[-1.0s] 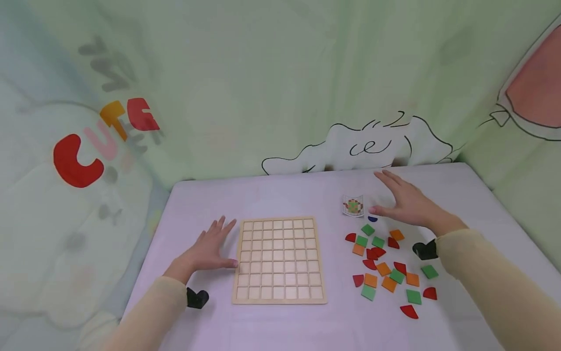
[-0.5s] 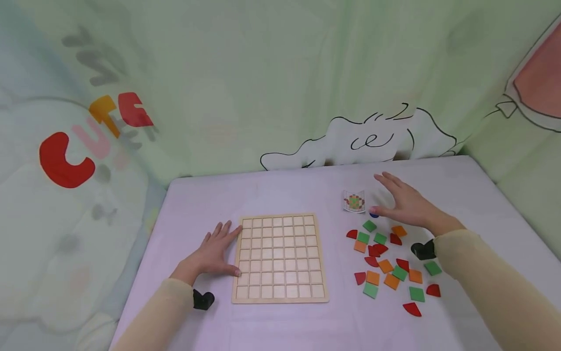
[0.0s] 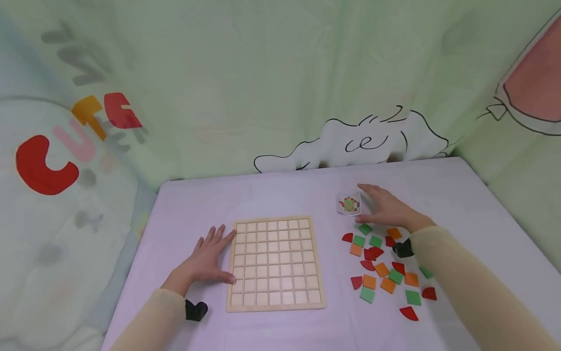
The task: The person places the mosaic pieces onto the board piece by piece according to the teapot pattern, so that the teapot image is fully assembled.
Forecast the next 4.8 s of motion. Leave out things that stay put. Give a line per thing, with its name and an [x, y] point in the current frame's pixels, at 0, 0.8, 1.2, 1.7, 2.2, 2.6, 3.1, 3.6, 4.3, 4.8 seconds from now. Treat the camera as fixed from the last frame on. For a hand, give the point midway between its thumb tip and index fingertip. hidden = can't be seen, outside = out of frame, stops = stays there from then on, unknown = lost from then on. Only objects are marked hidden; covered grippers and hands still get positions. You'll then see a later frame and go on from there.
teapot pattern card: [349, 204] [349, 204] [344, 207] [333, 225] [329, 237] stops
right hand: [368, 202] [367, 205] [362, 208] [350, 224] [347, 235] [348, 237] [349, 237] [367, 220] [383, 220] [388, 223]

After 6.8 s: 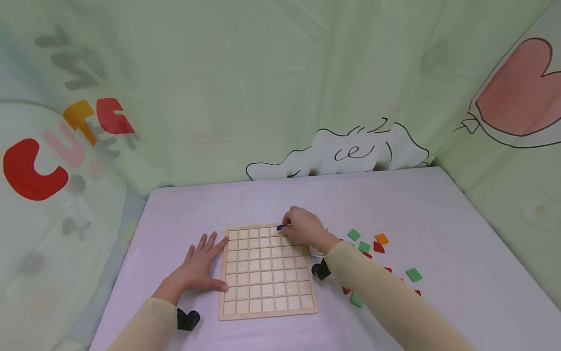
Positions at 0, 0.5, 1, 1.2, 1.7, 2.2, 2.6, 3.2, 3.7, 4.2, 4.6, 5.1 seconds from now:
blue semicircle tile: [280, 227] [267, 231] stops
red quarter-circle tile: [338, 243] [338, 243] [338, 243] [338, 243] [338, 243] [338, 243] [338, 243] [338, 243] [338, 243] [340, 242] [341, 240] [332, 232]
right hand: [296, 229] [284, 232] [280, 234] [279, 234] [279, 234] [288, 228] [330, 223] [370, 230] [352, 246] [351, 242] [353, 240] [345, 232]

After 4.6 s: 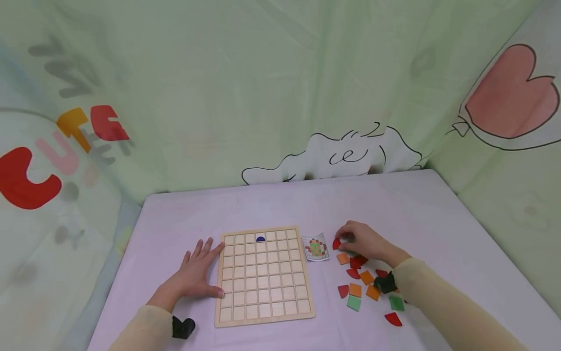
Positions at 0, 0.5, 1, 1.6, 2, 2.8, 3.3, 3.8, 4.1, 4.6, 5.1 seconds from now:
red quarter-circle tile: [337, 244] [327, 235] [299, 235] [255, 245] [252, 247] stops
right hand: [348, 243] [341, 235] [312, 235] [270, 245] [267, 247] [265, 247] [273, 237] [339, 224] [371, 227] [392, 240] [393, 242]

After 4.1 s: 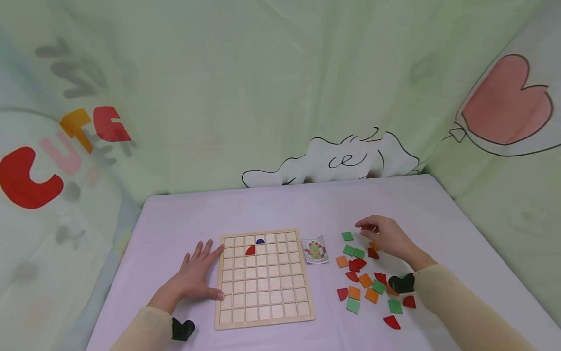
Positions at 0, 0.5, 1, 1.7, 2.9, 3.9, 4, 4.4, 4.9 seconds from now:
orange square tile: [373, 246] [376, 245] [376, 245] [369, 238] [288, 236] [261, 248] stops
right hand: [370, 230] [391, 244] [391, 246] [384, 240] [303, 237] [276, 248] [276, 249] [276, 249] [291, 234]

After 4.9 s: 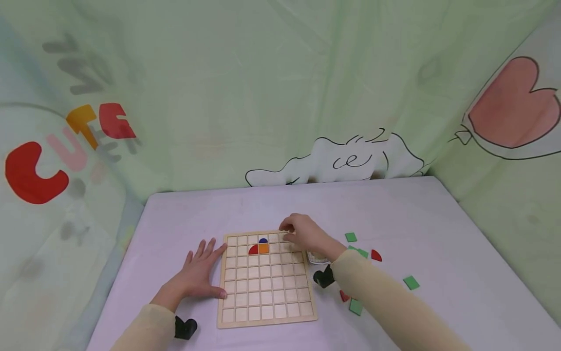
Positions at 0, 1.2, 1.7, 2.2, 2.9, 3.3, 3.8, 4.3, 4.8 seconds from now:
red quarter-circle tile: [376, 255] [376, 255] [376, 256] [376, 254] [353, 242] [324, 237] [294, 241] [279, 245] [276, 247]
right hand: [295, 234] [387, 256] [387, 257] [388, 256] [364, 244] [337, 239] [308, 242] [293, 245] [287, 248]

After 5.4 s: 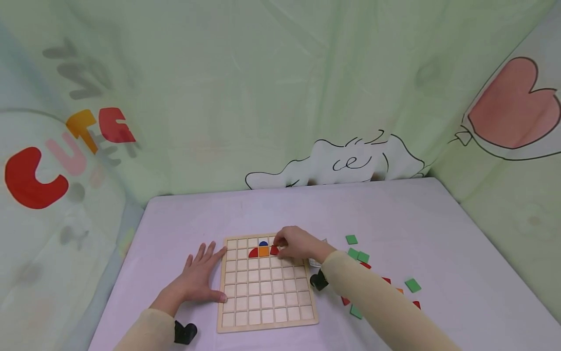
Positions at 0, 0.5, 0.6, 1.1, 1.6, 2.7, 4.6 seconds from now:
right hand: [288, 251] [288, 250] [288, 250] [288, 251] [292, 244] [378, 250] [381, 257]

